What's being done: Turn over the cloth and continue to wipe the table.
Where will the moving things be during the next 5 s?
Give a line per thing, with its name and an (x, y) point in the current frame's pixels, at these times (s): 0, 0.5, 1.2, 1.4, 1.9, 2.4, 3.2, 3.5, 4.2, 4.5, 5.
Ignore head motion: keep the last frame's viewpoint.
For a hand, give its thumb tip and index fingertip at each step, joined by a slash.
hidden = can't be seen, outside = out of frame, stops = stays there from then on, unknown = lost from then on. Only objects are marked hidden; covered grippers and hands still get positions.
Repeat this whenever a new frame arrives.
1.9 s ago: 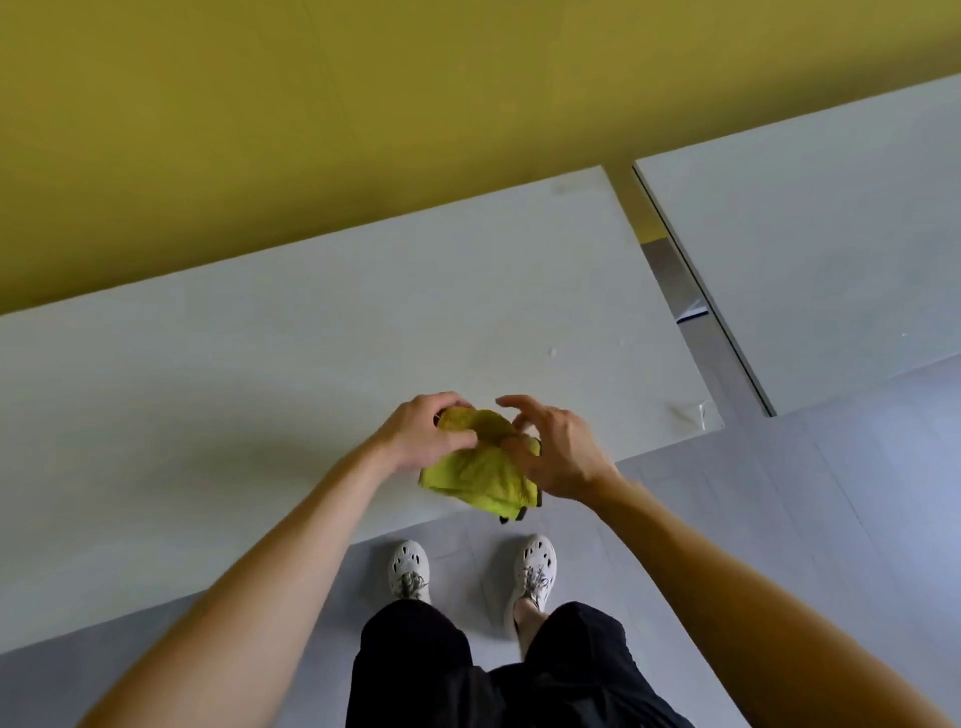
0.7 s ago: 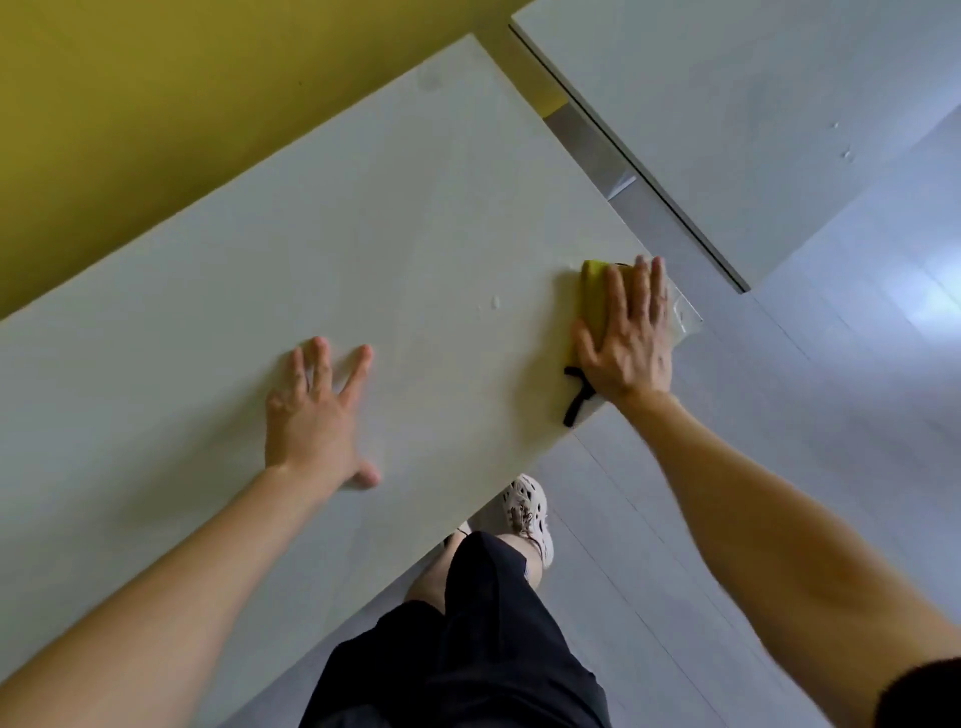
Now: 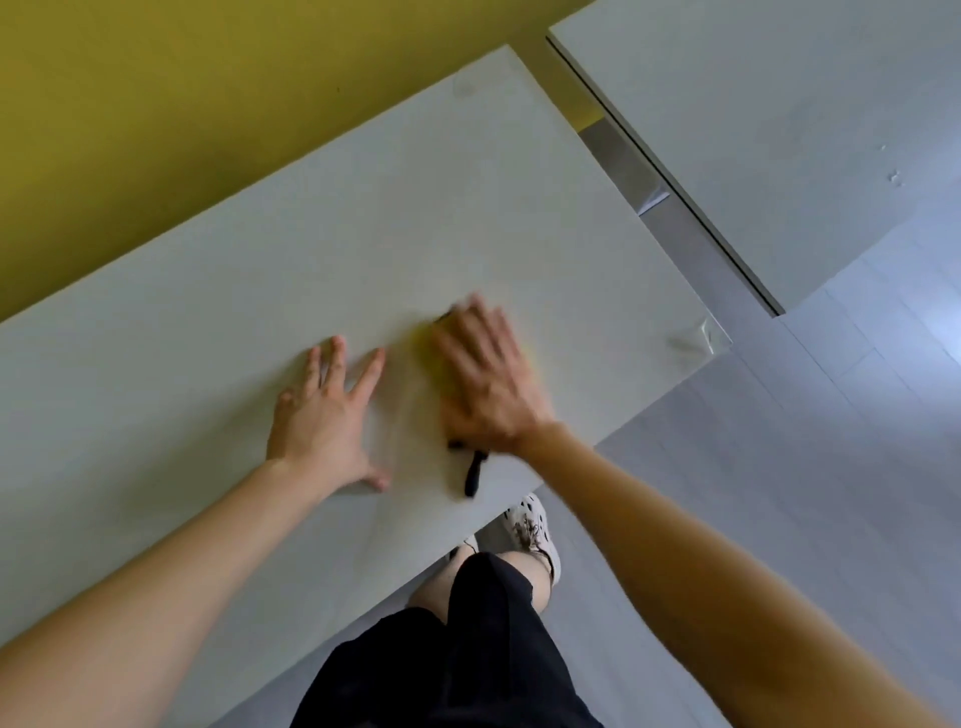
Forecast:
yellow cloth with black trim: (458, 375) (415, 359) (407, 327) (477, 128) (451, 138) (413, 133) (241, 255) (460, 113) (526, 165) (504, 119) (530, 154)
left hand: (401, 484)/(380, 333) (368, 348)/(301, 246) (289, 302)/(244, 262) (291, 302)/(235, 265) (277, 307)/(220, 278) (264, 311)/(217, 279) (269, 313)/(223, 292) (297, 296)/(246, 258) (457, 231)/(419, 182) stops
right hand: (444, 401)/(435, 327) (410, 373)/(392, 316) (408, 337)/(363, 302) (455, 128)/(476, 80) (442, 139)/(461, 89) (405, 134)/(418, 86) (244, 263)/(203, 225) (448, 119)/(469, 72) (520, 167)/(531, 117) (489, 123)/(508, 74) (514, 161)/(537, 113)

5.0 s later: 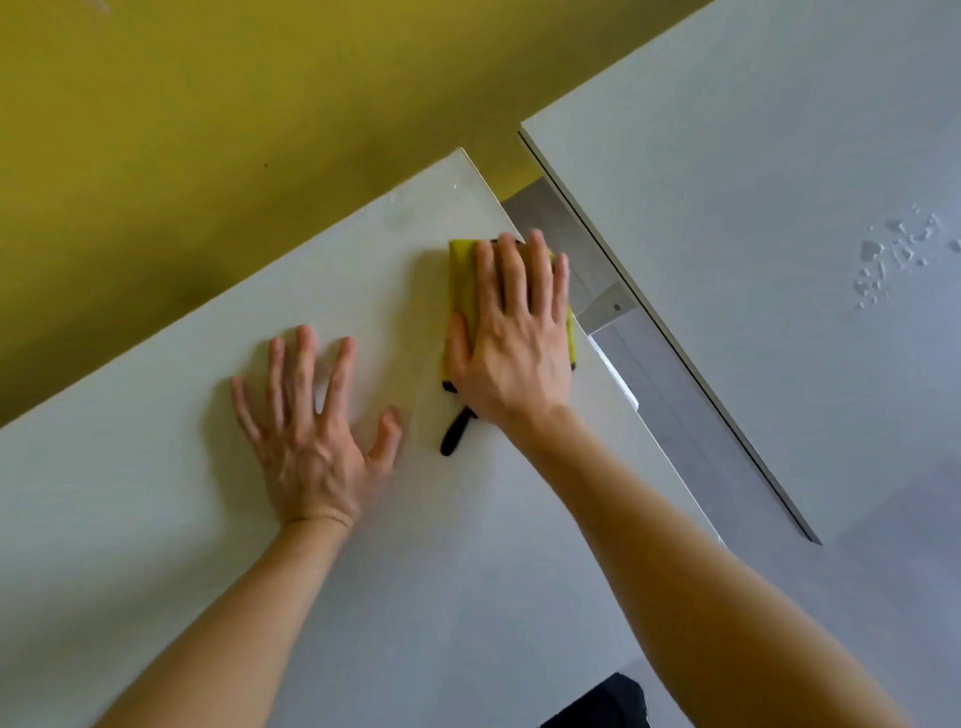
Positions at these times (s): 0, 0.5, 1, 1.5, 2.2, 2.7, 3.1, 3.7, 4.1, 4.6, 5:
yellow cloth with black trim: (488, 305) (631, 506) (617, 455) (657, 571) (620, 395) (541, 322) (557, 337) (542, 299) (572, 350) (541, 316) (541, 320)
left hand: (385, 403)/(340, 340) (381, 399)/(346, 341) (448, 594)/(433, 410) (447, 586)/(440, 407) (452, 467)/(430, 392) (405, 334)/(388, 271) (401, 340)/(386, 275) (403, 343)/(385, 279) (402, 339)/(386, 274) (403, 338)/(388, 272) (474, 429)/(466, 381)
right hand: (465, 316)/(499, 247) (615, 512)/(660, 451) (608, 461)/(650, 403) (633, 577)/(693, 529) (595, 391)/(668, 365) (510, 309)/(560, 287) (545, 346)/(563, 281) (533, 301)/(530, 242) (554, 356)/(567, 291) (522, 316)/(544, 259) (527, 312)/(549, 271)

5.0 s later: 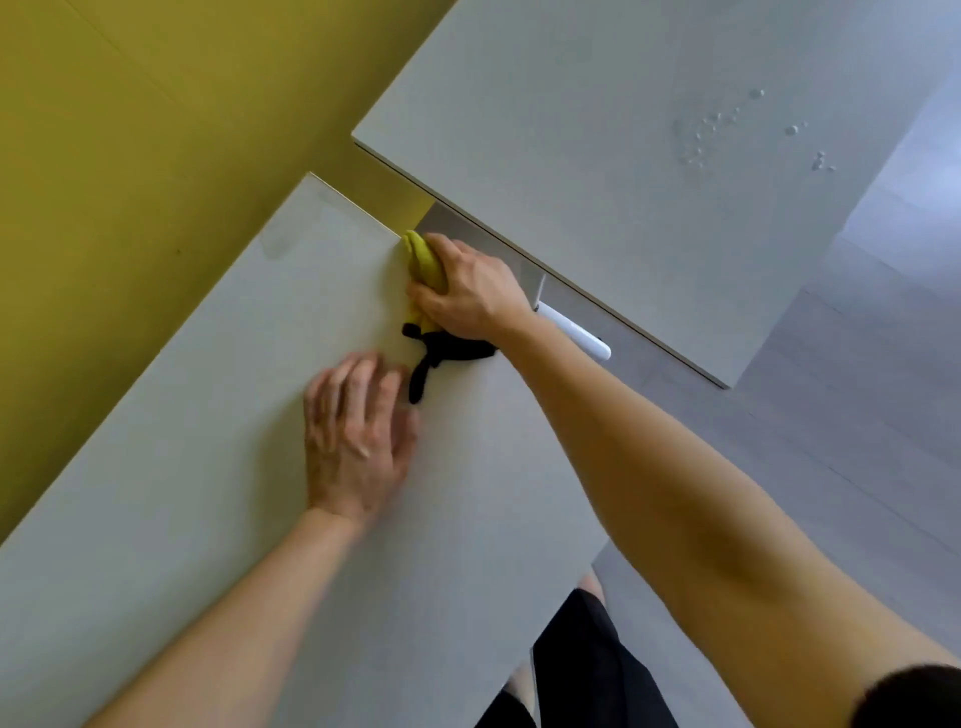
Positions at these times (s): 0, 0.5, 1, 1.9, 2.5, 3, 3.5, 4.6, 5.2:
yellow cloth with black trim: (431, 288) (453, 308) (556, 385) (642, 450) (644, 459) (623, 484) (632, 483) (522, 642) (529, 650)
left hand: (400, 400)/(381, 362) (446, 438)/(416, 387) (446, 441)/(420, 390) (446, 436)/(422, 386) (455, 445)/(450, 417) (483, 607)/(509, 549) (473, 607)/(502, 548) (478, 607)/(500, 546) (455, 589)/(482, 538)
right hand: (411, 285)/(424, 245) (430, 291)/(459, 278) (534, 356)/(553, 348) (648, 437)/(683, 409) (643, 457)/(697, 433) (633, 481)/(681, 454) (608, 502)/(678, 454) (505, 637)/(565, 599) (502, 639)/(570, 596)

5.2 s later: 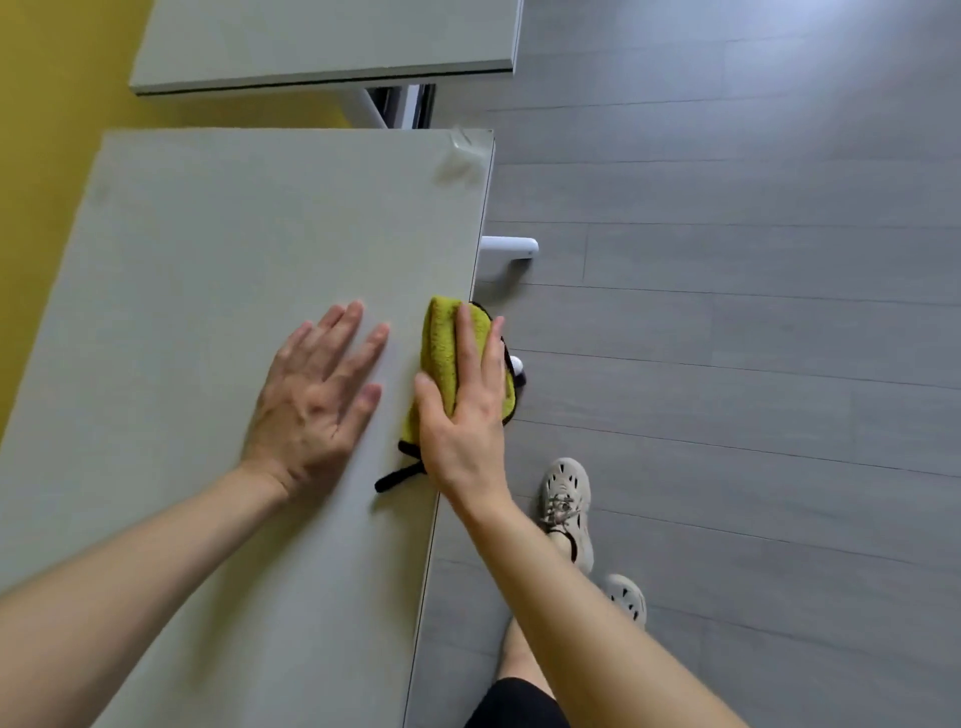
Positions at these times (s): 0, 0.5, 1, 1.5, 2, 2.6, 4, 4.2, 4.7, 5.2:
yellow cloth with black trim: (452, 372) (439, 381) (421, 517) (389, 712) outside outside outside outside outside outside
left hand: (374, 376)/(375, 318) (351, 374)/(329, 309) (353, 372)/(332, 309) (357, 406)/(350, 350) outside/(315, 661) outside/(315, 664) outside outside outside outside
right hand: (414, 367)/(460, 298) (429, 371)/(462, 310) (405, 510)/(441, 438) (366, 704)/(397, 637) outside outside outside outside outside outside

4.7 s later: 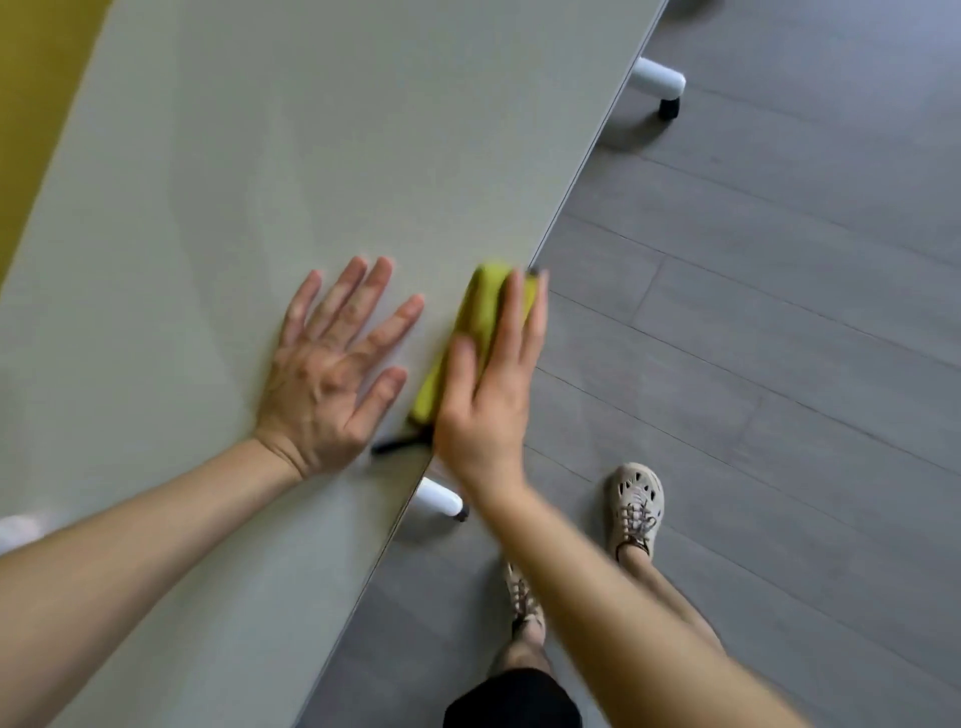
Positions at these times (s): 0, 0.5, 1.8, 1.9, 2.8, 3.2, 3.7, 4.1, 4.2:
yellow cloth with black trim: (473, 333) (378, 531) (397, 495) (384, 529) outside outside (326, 637) outside outside
left hand: (399, 358)/(409, 289) (380, 377)/(405, 321) (301, 554)/(322, 502) (301, 556)/(324, 504) (202, 713)/(218, 663) (202, 711)/(218, 665) (205, 719)/(220, 670) (204, 720)/(225, 667) (207, 720)/(230, 660)
right hand: (459, 331)/(509, 264) (363, 523)/(408, 460) (386, 499)/(441, 434) (368, 527)/(424, 468) outside outside (292, 667)/(361, 592) outside outside

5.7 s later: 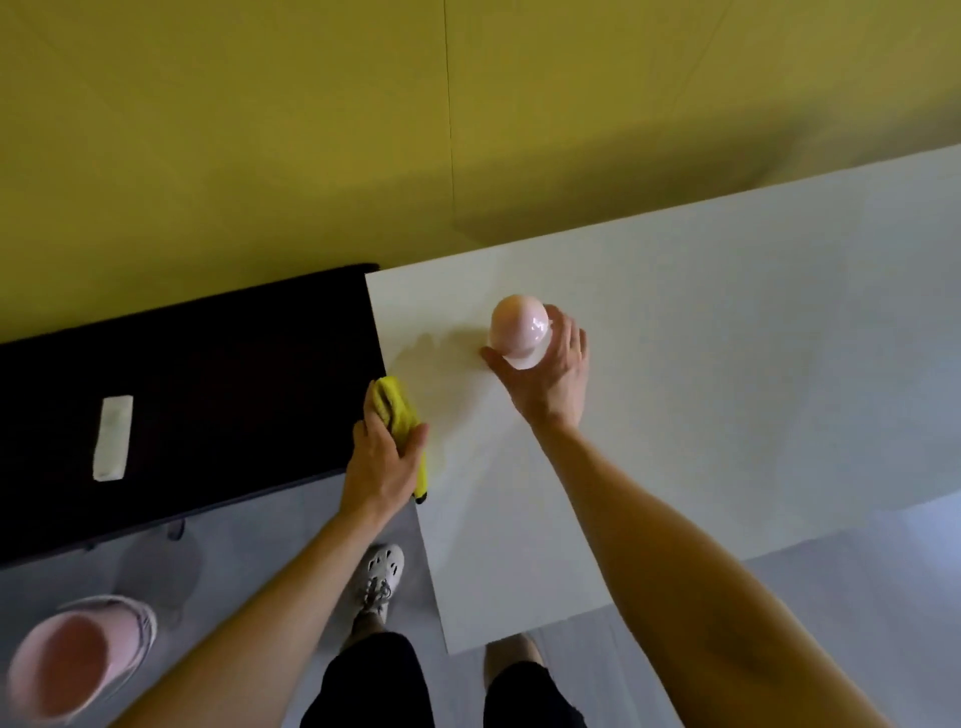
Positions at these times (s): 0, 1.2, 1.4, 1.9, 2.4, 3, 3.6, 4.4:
yellow cloth with black trim: (399, 428) (385, 293) (388, 367) (373, 340) (380, 355) (381, 316) (378, 311) (388, 379)
pink and white spray bottle: (520, 330) (620, 310) stops
left hand: (424, 426)/(375, 397) (390, 285)/(357, 267) (388, 351)/(377, 350) (380, 331)/(353, 303) (391, 336)/(354, 325) (405, 315)/(361, 289) (383, 298)/(360, 281) (394, 365)/(371, 342)
right hand: (488, 356)/(542, 322) (458, 361)/(450, 325) (460, 363)/(452, 325) (460, 362)/(453, 324) (462, 363)/(454, 324) (462, 360)/(455, 322) (461, 368)/(456, 326) (450, 376)/(452, 326)

